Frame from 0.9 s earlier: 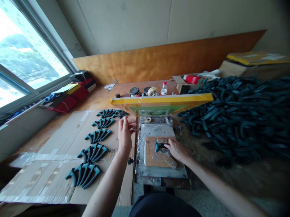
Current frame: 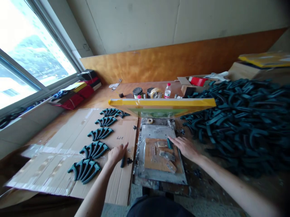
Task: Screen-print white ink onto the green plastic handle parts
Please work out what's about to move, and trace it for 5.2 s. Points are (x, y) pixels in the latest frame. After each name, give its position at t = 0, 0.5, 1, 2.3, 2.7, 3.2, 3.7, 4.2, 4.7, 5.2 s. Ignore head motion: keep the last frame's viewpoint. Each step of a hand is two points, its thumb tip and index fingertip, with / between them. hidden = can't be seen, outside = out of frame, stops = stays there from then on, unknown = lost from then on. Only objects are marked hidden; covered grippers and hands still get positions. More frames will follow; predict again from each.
screen printing frame with green mesh: (160, 108) (158, 145) (156, 152) (159, 109) (159, 109) (159, 109) (157, 148) (156, 151) (156, 152) (159, 138)
ink squeegee: hidden (158, 120) (158, 152) hidden hidden hidden (159, 122) (157, 140) (157, 160) (149, 121)
green plastic handle: (171, 143) hidden hidden (160, 146) (116, 157) (115, 160) stops
left hand: (126, 142)/(126, 147) (123, 135)/(130, 135) (133, 151)/(132, 146) (135, 128)/(141, 131) (119, 158)/(122, 162) (123, 139)/(124, 140) (125, 138)/(131, 137) (133, 152)/(133, 146) (133, 152)/(133, 146) (121, 126)/(129, 128)

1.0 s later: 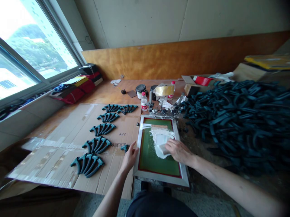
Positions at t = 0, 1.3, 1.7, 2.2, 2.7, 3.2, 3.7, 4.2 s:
screen printing frame with green mesh: (160, 149) (172, 106) (172, 106) (172, 106) (166, 145) (161, 149) (160, 149) (168, 135)
ink squeegee: (165, 149) hidden hidden hidden (164, 119) (163, 138) (167, 157) (166, 117)
green plastic handle: hidden (166, 144) (120, 153) (122, 155) stops
left hand: (138, 147)/(136, 142) (144, 125)/(148, 128) (123, 154)/(126, 158) (128, 135)/(128, 136) (133, 134)/(138, 134) (138, 148)/(137, 143) (138, 148)/(137, 143) (129, 122)/(137, 124)
right hand: (170, 147)/(167, 150) (169, 145)/(170, 147) (199, 138)/(192, 137) (183, 142)/(173, 136) (184, 132)/(180, 129) (166, 141)/(165, 143) (171, 153)/(166, 153) (184, 116)/(183, 116)

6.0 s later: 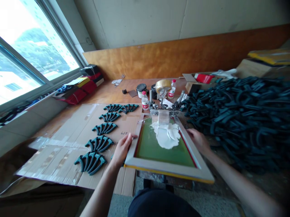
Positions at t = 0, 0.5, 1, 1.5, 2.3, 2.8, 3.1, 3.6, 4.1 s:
screen printing frame with green mesh: (165, 143) (161, 146) (161, 147) (166, 134) (176, 104) (176, 104) (174, 111) (162, 147) (162, 147)
ink squeegee: (164, 118) (163, 144) (166, 151) (164, 104) (164, 104) (164, 104) (164, 104) (160, 129) (163, 146)
green plastic handle: hidden hidden hidden (168, 144) (113, 163) stops
green plastic handle: hidden hidden hidden hidden hidden (173, 148) (166, 145) hidden hidden
left hand: (132, 134)/(137, 134) (138, 149)/(138, 145) (138, 148)/(137, 144) unknown

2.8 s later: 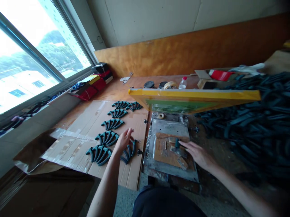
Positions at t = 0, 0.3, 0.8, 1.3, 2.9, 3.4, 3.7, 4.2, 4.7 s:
screen printing frame with green mesh: (184, 102) (183, 111) (168, 146) (168, 147) (185, 103) stops
ink squeegee: (173, 103) (173, 103) (167, 129) (169, 147) hidden hidden hidden hidden (180, 104)
green plastic handle: (134, 147) (134, 147) (134, 147) (134, 147) (134, 147) (134, 147) (133, 147) (132, 123) (139, 111)
green plastic handle: (130, 150) (130, 150) (130, 150) (130, 150) (130, 150) (130, 150) (129, 149) (128, 123) (136, 111)
green plastic handle: (126, 154) (126, 154) (126, 154) (126, 154) (126, 154) (126, 154) (124, 152) (124, 124) (133, 113)
green plastic handle: (123, 160) (123, 160) (123, 160) (123, 160) (123, 160) (123, 160) (119, 157) (119, 126) (129, 113)
green plastic handle: (180, 149) (173, 146) hidden hidden (117, 169) (116, 164) (116, 164) (117, 131) (126, 116)
left hand: (131, 129)/(134, 132) (133, 107)/(144, 111) (143, 146)/(141, 139) (143, 145)/(141, 139) (118, 164)/(122, 169) (129, 160)/(123, 157) (134, 153)/(128, 151) (132, 131)/(129, 126) (139, 118)/(137, 115)
right hand: (191, 148)/(183, 142) (182, 149)/(173, 144) (171, 133)/(168, 130) (178, 148)/(173, 149) unknown

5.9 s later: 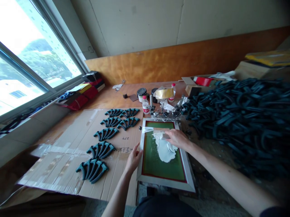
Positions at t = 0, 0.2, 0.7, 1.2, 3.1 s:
ink squeegee: (165, 135) (167, 139) (165, 148) (167, 126) (166, 126)
left hand: (142, 150)/(139, 143) (142, 150)/(140, 145) (142, 150)/(140, 145) (139, 143)/(139, 139) (135, 142)/(139, 141)
right hand: (167, 139)/(166, 136) (172, 141)/(170, 141) (172, 152)/(169, 155) (172, 123)/(170, 115) unknown

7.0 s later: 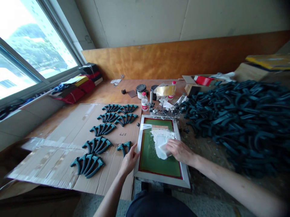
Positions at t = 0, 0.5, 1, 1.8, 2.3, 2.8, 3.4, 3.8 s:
screen printing frame with green mesh: (161, 149) (161, 149) (172, 127) (173, 107) (173, 107) (166, 147) (160, 149) (161, 149)
ink squeegee: (165, 149) (169, 155) (170, 115) (170, 115) (170, 115) (170, 115) (170, 155) (171, 152)
green plastic handle: hidden hidden (168, 148) (118, 157) (121, 157) stops
left hand: (138, 152)/(137, 144) (138, 151)/(136, 144) (125, 120)/(135, 120) (122, 149)/(125, 160) (128, 134)/(128, 138) (132, 136)/(137, 136) (138, 151)/(136, 145) (139, 151)/(137, 145)
right hand: (169, 147)/(168, 151) (170, 153)/(168, 154) (181, 124)/(182, 125) (222, 137)/(215, 137) (179, 147)/(172, 144) (182, 137)/(177, 134) (172, 152)/(172, 156) (169, 152)/(165, 152)

